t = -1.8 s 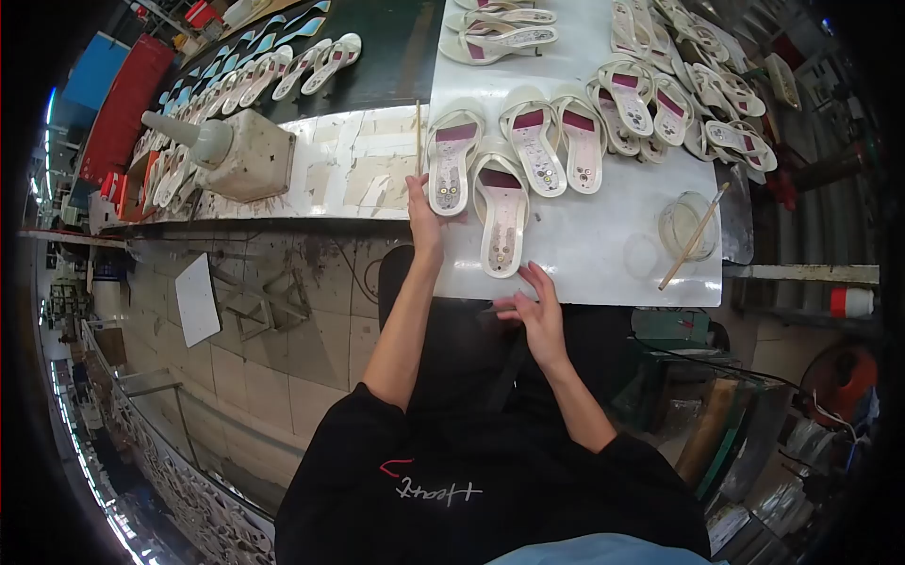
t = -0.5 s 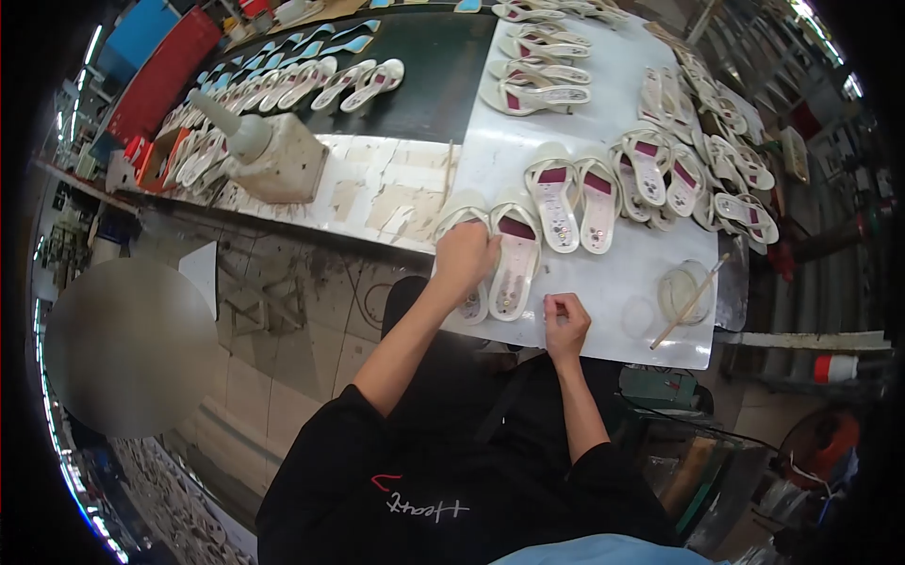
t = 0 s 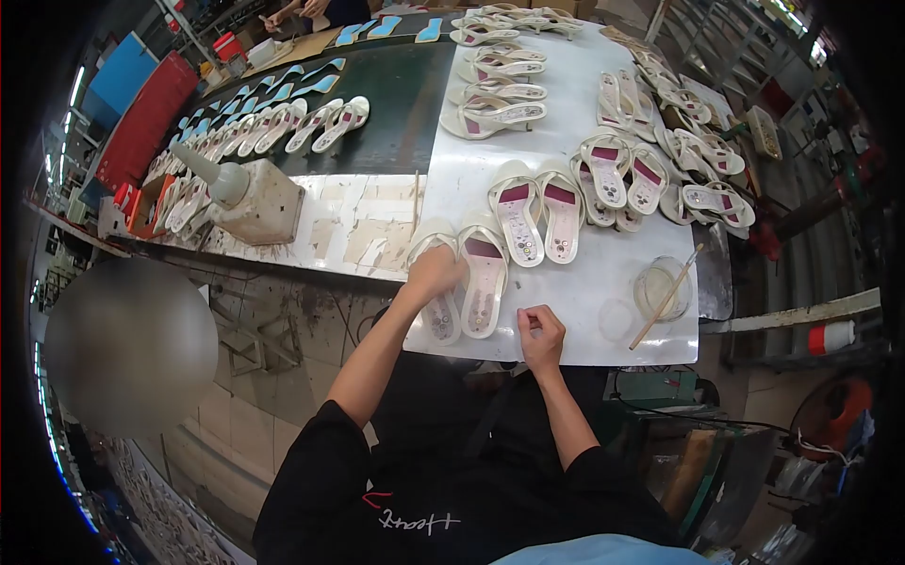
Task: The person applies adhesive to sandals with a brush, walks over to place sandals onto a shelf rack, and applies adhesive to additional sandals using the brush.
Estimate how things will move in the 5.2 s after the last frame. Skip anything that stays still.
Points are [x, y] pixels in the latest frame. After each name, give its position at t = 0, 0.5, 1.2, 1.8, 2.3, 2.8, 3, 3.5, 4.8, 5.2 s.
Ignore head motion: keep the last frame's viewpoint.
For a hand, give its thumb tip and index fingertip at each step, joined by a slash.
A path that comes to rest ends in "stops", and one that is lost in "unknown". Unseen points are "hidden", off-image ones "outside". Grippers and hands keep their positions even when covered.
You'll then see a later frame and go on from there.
white sandal with lilac patterned insole: [437, 290] [424, 284] [422, 219] [521, 186] [506, 187] stops
white sandal with pink insole: [482, 278] [465, 271] [424, 165] [515, 147] [504, 152] stops
white sandal with lilac patterned insole: [516, 215] [516, 215] [513, 218] [505, 299] [500, 300] [477, 290] [465, 290] stops
white sandal with pink insole: [560, 212] [560, 212] [561, 211] [547, 283] [548, 292] [572, 276] stops
wooden-handled glue brush: [666, 297] [666, 297] [666, 297] [666, 297] [666, 297] [666, 297] [666, 297] [667, 299] [738, 289] [701, 340]
left hand: [464, 261]/[448, 268] [447, 260]/[434, 273] [412, 174]/[408, 188] [509, 154]/[513, 156] [460, 267]/[459, 282] [472, 303]/[459, 285] [435, 297]/[453, 287] [439, 294]/[467, 298] stops
right hand: [525, 312]/[528, 318] [526, 313]/[531, 320] [538, 223]/[539, 218] [525, 307]/[527, 300] [545, 335]/[566, 311] [563, 315]/[578, 295] [550, 366]/[579, 341] [677, 299]/[672, 287] [709, 282]/[715, 281] [676, 319]/[677, 319]

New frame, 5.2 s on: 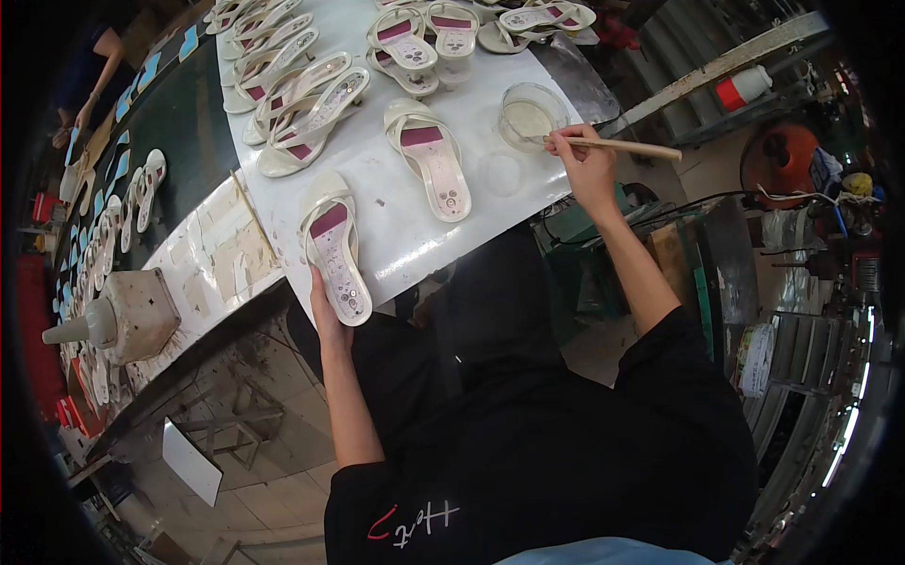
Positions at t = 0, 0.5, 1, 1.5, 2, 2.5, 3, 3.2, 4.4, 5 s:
white sandal with lilac patterned insole: [335, 249] [343, 252] [343, 254] [298, 267] [305, 263] [307, 260] [341, 241] [344, 240] [325, 254] [284, 260]
wooden-handled glue brush: [601, 143] [608, 161] [605, 162] [600, 160] [602, 159] [603, 156] [599, 156] [602, 157] [614, 175] [617, 175]
left hand: [315, 269]/[336, 253] [323, 267]/[339, 251] [315, 268]/[343, 254] [264, 298]/[310, 261] [286, 290]/[317, 261] [287, 288]/[315, 264] [316, 259]/[349, 244] [308, 256]/[344, 234] [296, 270]/[330, 234] [253, 297]/[296, 242]
right hand: [560, 136]/[561, 135] [571, 142]/[572, 140] [570, 140]/[570, 139] [570, 137]/[570, 137] [571, 137]/[571, 137] [574, 133]/[575, 132] [572, 134]/[573, 133] [575, 132]/[574, 130] [583, 139]/[582, 135] [606, 148]/[606, 147]

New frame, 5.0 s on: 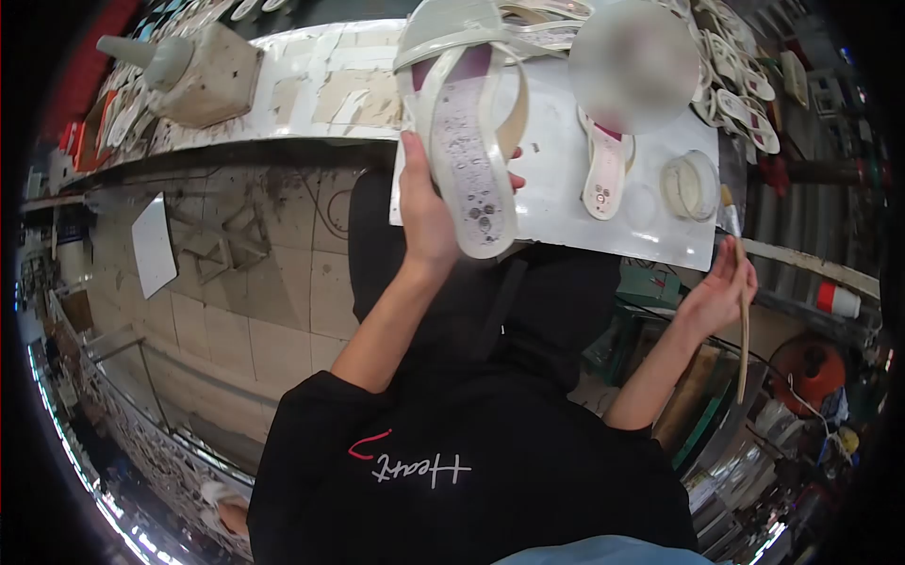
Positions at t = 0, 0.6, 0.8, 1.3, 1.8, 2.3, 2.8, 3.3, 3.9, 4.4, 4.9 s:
white sandal with lilac patterned insole: [464, 127] [488, 135] [493, 144] [535, 151] [575, 153] stops
wooden-handled glue brush: [742, 290] [646, 333] [673, 330] [737, 321] [746, 313] [757, 281] [750, 263] [751, 266] [755, 290] stops
left hand: [403, 134]/[484, 121] [421, 144]/[491, 128] [432, 141]/[494, 132] [506, 150]/[543, 154] [559, 152]/[581, 154] [346, 188]/[360, 180] [328, 224]/[343, 218] [312, 254]/[324, 248] [316, 214]/[329, 206] [395, 26]/[378, 9] [369, 144]/[364, 142]
right hand: [748, 263]/[746, 262] [653, 335]/[660, 309] [683, 328]/[681, 305] [744, 320]/[748, 311] [755, 304]/[755, 293] [764, 284]/[764, 275] [758, 261]/[757, 248] [757, 260]/[758, 251] [766, 270]/[762, 260] [766, 275]/[761, 265] [762, 267]/[757, 260]

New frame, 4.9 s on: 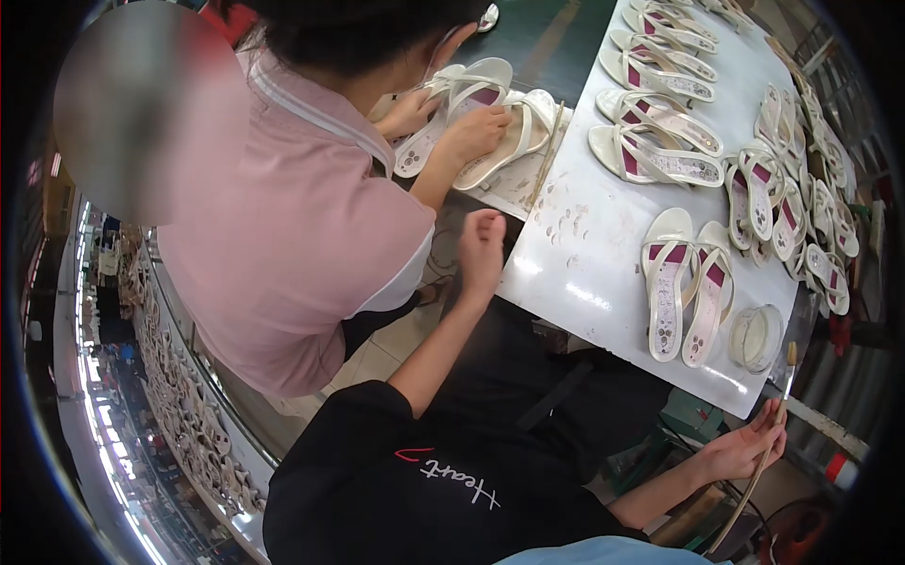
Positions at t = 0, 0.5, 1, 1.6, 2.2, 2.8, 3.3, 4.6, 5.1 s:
wooden-handled glue brush: [766, 449] [766, 440] [769, 428] [769, 444] [766, 462] [759, 485] [772, 464] [750, 422] [724, 471]
white sandal with lilac patterned insole: [474, 102] [474, 102] [474, 102] [474, 102] [477, 70] [599, 220] [602, 262] [596, 266] [595, 252]
left hand: [501, 220]/[497, 214] [461, 175]/[472, 175] [517, 185]/[509, 182] [469, 164]/[451, 151] [447, 98]/[455, 99] [503, 226]/[614, 237] [537, 248]/[625, 300] [542, 256]/[601, 284] [530, 247]/[601, 265]
right hand: [781, 432]/[781, 424] [780, 426]/[780, 417] [782, 415]/[782, 407] [784, 428]/[783, 419] [780, 449]/[784, 441] [773, 473]/[776, 465] [785, 424]/[788, 425] [756, 394]/[757, 394] [735, 453]/[742, 452]

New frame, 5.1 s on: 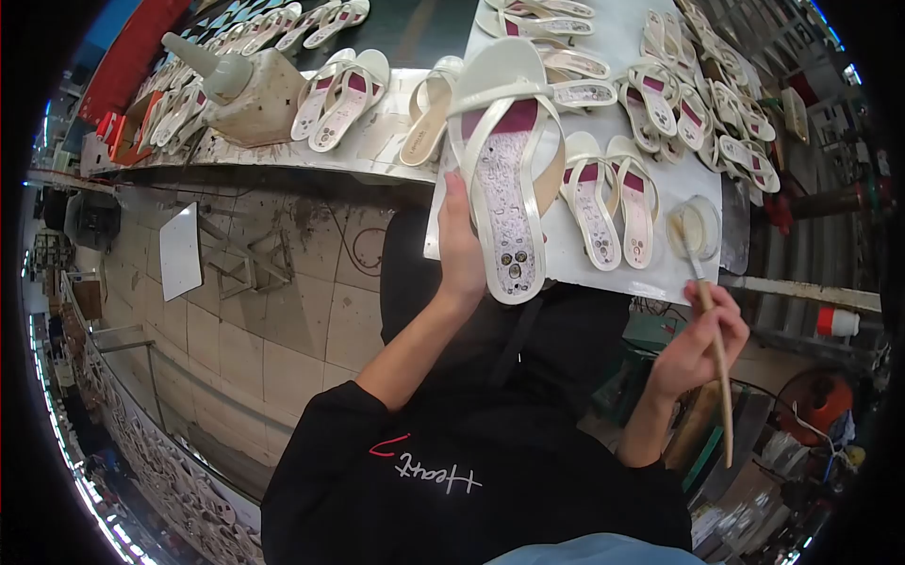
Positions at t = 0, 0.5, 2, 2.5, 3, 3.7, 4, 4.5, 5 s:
wooden-handled glue brush: [714, 332] [569, 364] [559, 371] [556, 376] [571, 380] [619, 331] [622, 316] [589, 310] [589, 297]
white sandal with lilac patterned insole: [505, 169] [496, 170] [466, 177] [457, 182] [466, 193] [486, 206] [503, 218] [514, 232] [512, 238]
left hand: [441, 176]/[515, 179] [425, 186]/[500, 172] [395, 185]/[467, 163] [390, 191]/[459, 164] [408, 198]/[454, 173] [428, 217]/[478, 184] [442, 223]/[496, 190] [444, 231]/[519, 208] [447, 237]/[524, 212]
right hand: [717, 311]/[723, 309] [551, 347]/[571, 340] [537, 342]/[558, 334] [531, 344]/[550, 335] [527, 335]/[552, 333] [564, 284]/[574, 303] [592, 286]/[607, 286] [552, 256]/[571, 248] [551, 239]/[564, 232]

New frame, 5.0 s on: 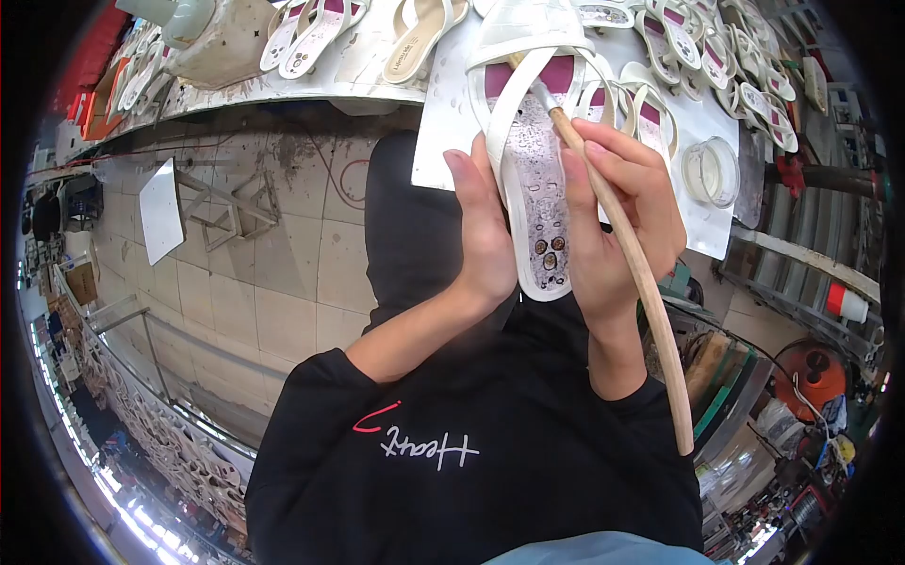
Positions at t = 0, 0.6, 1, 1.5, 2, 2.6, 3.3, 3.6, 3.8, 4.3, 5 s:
wooden-handled glue brush: [625, 237] [637, 239] [659, 276] [672, 263] [655, 201] [635, 163] [654, 172] [657, 180] [661, 183] [652, 186] [656, 228]
white sandal with lilac patterned insole: [530, 148] [530, 144] [438, 70] [364, 23] outside outside stops
white sandal with tan insole: [421, 34] [421, 34] [421, 34] [421, 34] [421, 34] [421, 34] [421, 34] [427, 27] outside outside outside
left hand: [435, 149]/[537, 123] [429, 147]/[529, 117] [363, 67]/[443, 56] [327, 16]/[364, 17] outside outside [427, 26]/outside [432, 56]/[383, 25] [424, 20]/outside outside [329, 49]/[288, 47]
right hand: [575, 157]/[594, 149] [593, 147]/[610, 143] [636, 247]/[668, 242] [658, 232]/[670, 225] [646, 185]/[656, 182] [634, 158]/[646, 161] [642, 152]/[652, 156] [638, 156]/[649, 156] [643, 160]/[652, 160] [643, 173]/[652, 173] [640, 204]/[653, 201]

